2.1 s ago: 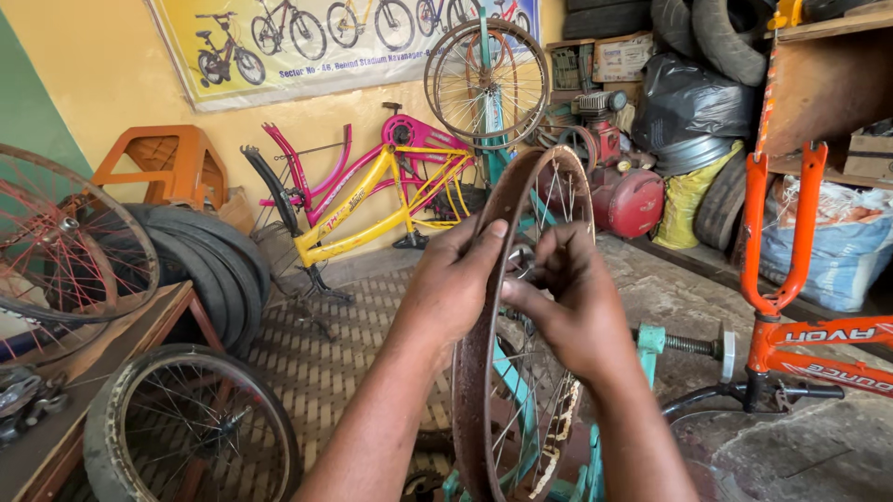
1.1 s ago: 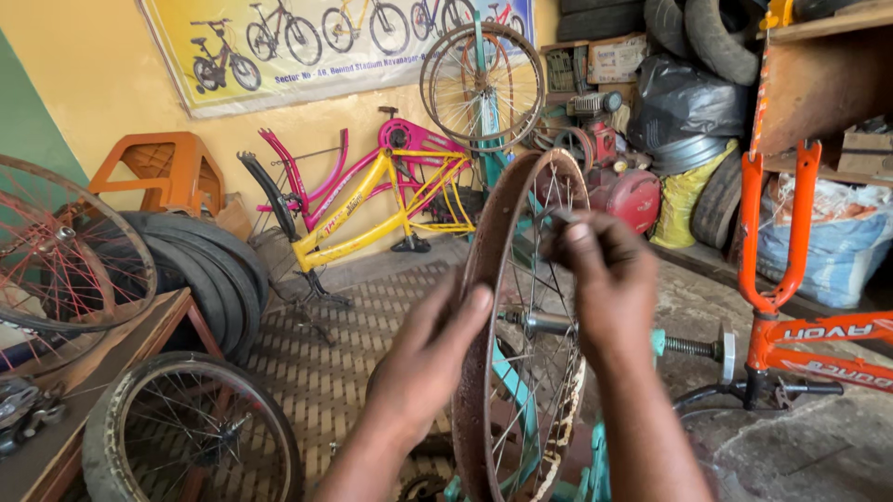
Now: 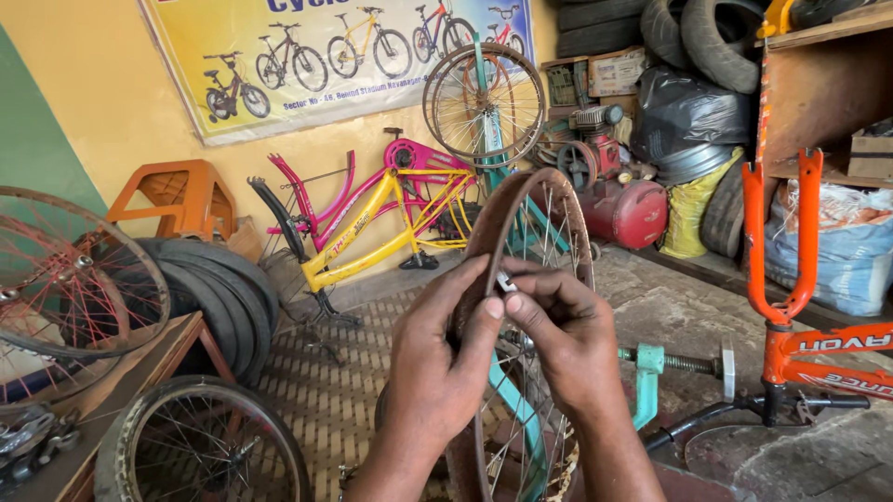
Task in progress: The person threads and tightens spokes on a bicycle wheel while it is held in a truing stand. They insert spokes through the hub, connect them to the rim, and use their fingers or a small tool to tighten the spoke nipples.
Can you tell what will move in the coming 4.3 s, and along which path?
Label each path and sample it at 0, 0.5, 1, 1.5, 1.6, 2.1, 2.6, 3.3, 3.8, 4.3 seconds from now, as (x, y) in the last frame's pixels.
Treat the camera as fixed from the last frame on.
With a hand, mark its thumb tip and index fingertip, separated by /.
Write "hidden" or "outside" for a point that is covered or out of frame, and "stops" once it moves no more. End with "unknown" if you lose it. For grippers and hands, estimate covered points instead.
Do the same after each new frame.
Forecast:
rusty spoked bicycle wheel: (519, 342) (511, 346) (496, 347) (483, 356) (482, 357) (500, 355) (515, 349) (527, 345) (525, 345) (512, 347)
small metal spoke key: (505, 283) (504, 273) (508, 253) (509, 241) (514, 240) (509, 255) (555, 253) (493, 292) (494, 287) (483, 299)
left hand: (495, 303)/(485, 261) (485, 307)/(474, 267) (449, 336)/(448, 284) (445, 329)/(452, 315) (449, 328)/(454, 317) (456, 322)/(457, 311) (456, 289)/(461, 279) (461, 288)/(468, 276) (463, 291)/(471, 282) (451, 283)/(440, 256)
right hand: (513, 296)/(511, 283) (513, 278)/(503, 278) (515, 259)/(517, 255) (519, 245)/(519, 253) (520, 246)/(515, 259) (512, 259)/(519, 265) (569, 268)/(552, 263) (506, 313)/(506, 302) (505, 288)/(489, 275) (480, 323)/(488, 285)

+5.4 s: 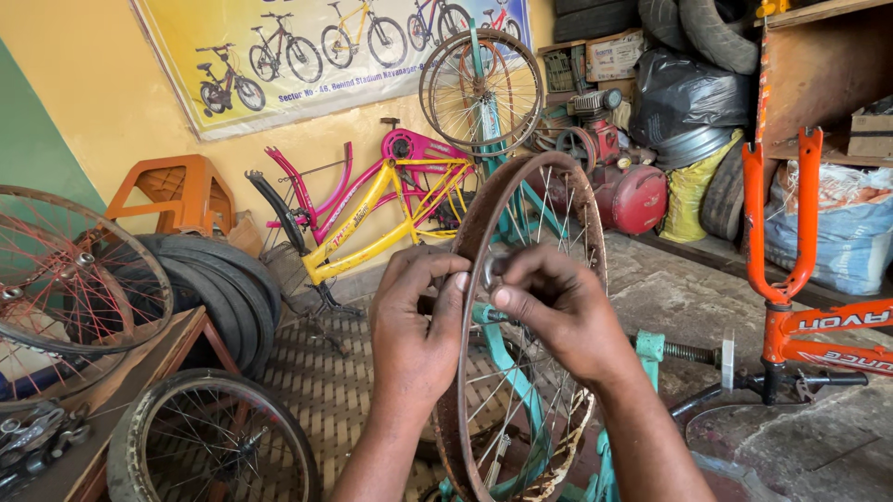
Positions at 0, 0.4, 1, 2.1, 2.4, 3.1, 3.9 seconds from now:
rusty spoked bicycle wheel: (522, 326) (520, 326) (518, 328) (506, 333) (503, 332) (511, 336) (514, 334)
small metal spoke key: (494, 273) (491, 282) (490, 288) (488, 293) (488, 288) hidden hidden
left hand: (460, 279)/(463, 267) (461, 281)/(466, 268) (460, 280)/(462, 267) (449, 279)/(459, 266) (448, 280)/(453, 269) (437, 297)/(445, 293) (516, 361)/(517, 345)
right hand: (506, 283)/(509, 282) (504, 302)/(501, 277) (508, 298)/(495, 277) (467, 300)/(466, 279) (496, 300)/(488, 262) (599, 258)/(584, 244) (544, 313)/(556, 313)

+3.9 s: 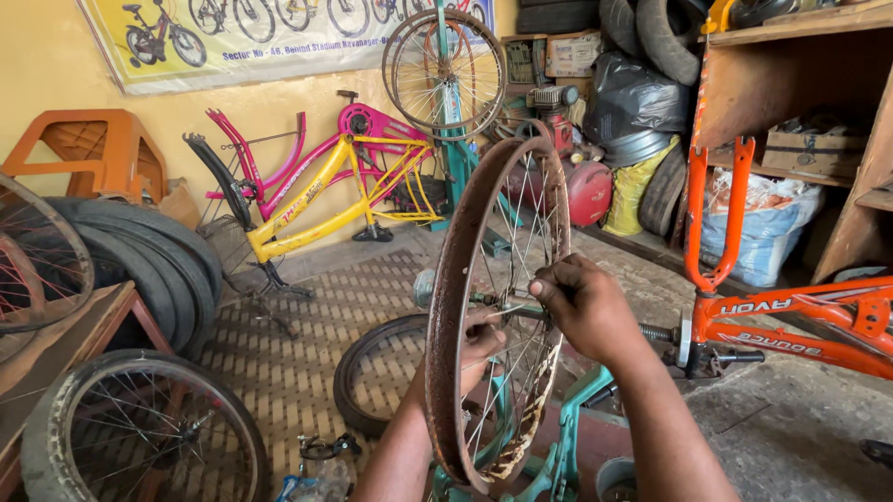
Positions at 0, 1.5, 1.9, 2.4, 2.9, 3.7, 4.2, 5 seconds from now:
old thin metal spoke: (502, 318) (508, 292) (452, 294) (474, 291) (506, 289) (479, 285) (471, 202) (313, 191)
left hand: (500, 335)/(497, 321) (500, 360)/(499, 321) (453, 295)/(458, 316) (440, 280)/(447, 284) (471, 277)/(481, 275) (437, 274)/(450, 277) (387, 195)/(397, 166) (237, 231)/(238, 226)
right hand: (534, 288)/(544, 288) (520, 276)/(554, 259) (608, 232)/(605, 222) (606, 292)/(597, 281) (583, 298)/(581, 289) (719, 272)/(723, 270) (585, 240)/(586, 227) (608, 197)/(610, 195)

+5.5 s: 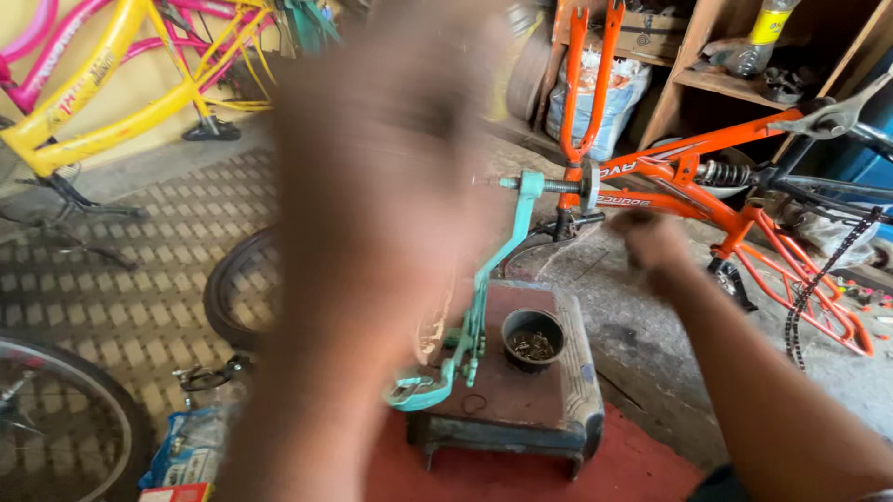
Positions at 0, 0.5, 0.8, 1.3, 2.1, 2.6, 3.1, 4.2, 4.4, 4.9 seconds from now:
old thin metal spoke: (415, 92) (631, 176) (622, 175) (606, 176) (621, 161) (565, 150) (576, 150) hidden hidden hidden
bundle of new spokes: hidden hidden hidden hidden hidden hidden hidden (371, 363) (383, 295) (315, 213)
left hand: (462, 35)/(436, 133) (628, 192)/(616, 204) (616, 189)/(612, 199) (606, 188)/(599, 193) (622, 177)/(616, 180) (566, 168)/(562, 158) (578, 168)/(580, 165) (359, 284)/(352, 292) (371, 328)/(363, 336) (322, 202)/(322, 211)
right hand: (619, 222)/(615, 226) (534, 333)/(530, 309) (525, 327)/(522, 305) (526, 320)/(525, 302) (524, 330)/(525, 315) (602, 214)/(602, 195) (625, 125)/(610, 92) unknown

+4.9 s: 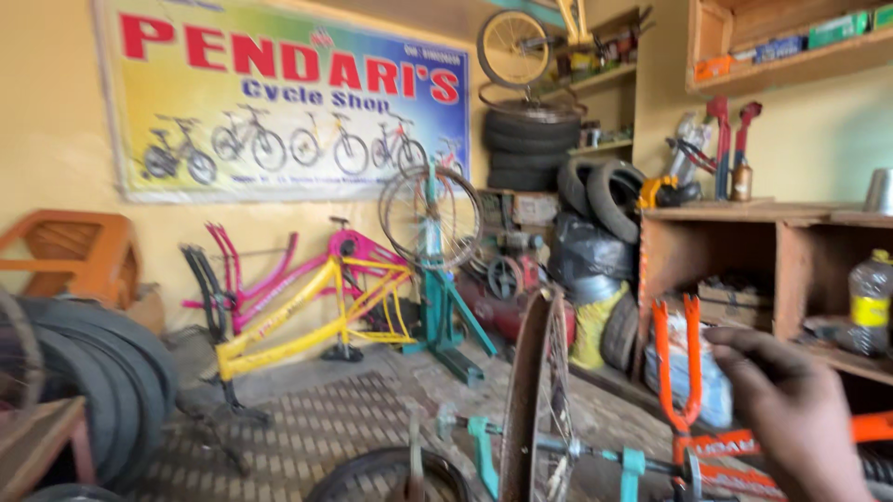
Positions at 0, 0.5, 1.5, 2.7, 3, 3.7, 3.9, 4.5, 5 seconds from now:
rusty spoked bicycle wheel: (537, 425) (537, 425) (537, 425) (537, 425) (537, 425) (604, 469) (586, 463) (589, 460) (601, 464)
bundle of new spokes: (414, 453) (447, 354) hidden hidden hidden hidden hidden hidden hidden
shiny new spoke: hidden hidden hidden (713, 492) (719, 417) (670, 406) (646, 426) (634, 429) (633, 432)
left hand: (429, 449)/(426, 456) (434, 410)/(431, 381) outside (690, 461)/(687, 462) (699, 444)/(683, 436) (671, 397)/(661, 361) (596, 365)/(582, 301) (576, 372)/(570, 334) (581, 372)/(572, 338)
right hand: (723, 358)/(714, 344) (481, 294)/(488, 273) (753, 320)/(749, 321) (743, 373)/(734, 377) (753, 362)/(740, 359) (747, 389)/(734, 397) (721, 420)/(711, 424) (705, 425)/(700, 428) (706, 428)/(699, 429)

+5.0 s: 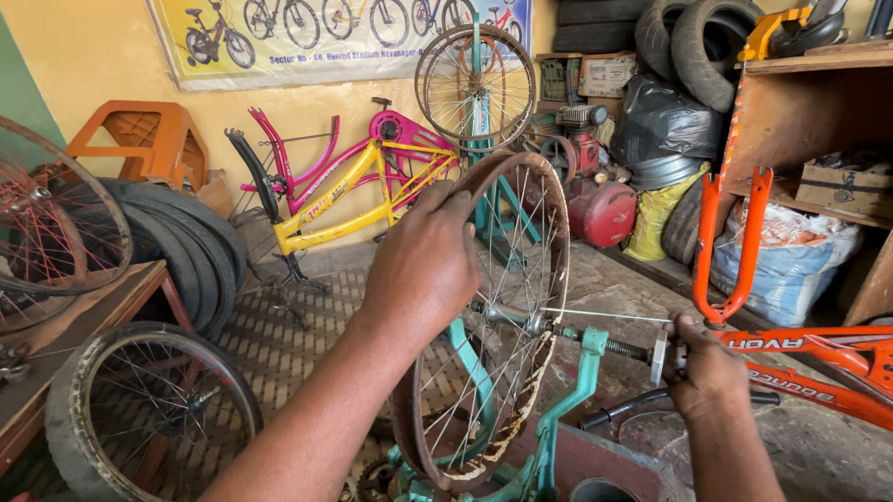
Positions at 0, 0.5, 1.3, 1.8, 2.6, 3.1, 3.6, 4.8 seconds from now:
shiny new spoke: (607, 315) (603, 313) (548, 313) (525, 306) (463, 296) (465, 312) (481, 327) hidden
left hand: (465, 232)/(466, 198) (465, 232)/(467, 194) (479, 308)/(481, 301) (442, 287)/(447, 292) (387, 270)/(394, 269) (414, 278)/(440, 268) (432, 191)/(450, 221) (404, 274)/(467, 256)
right hand: (686, 316)/(679, 317) (684, 320)/(676, 317) (624, 326)/(614, 326) (644, 343)/(637, 348) (554, 292)/(551, 279) (469, 325)/(482, 312) (476, 317)/(505, 320) (609, 501)/(602, 490)

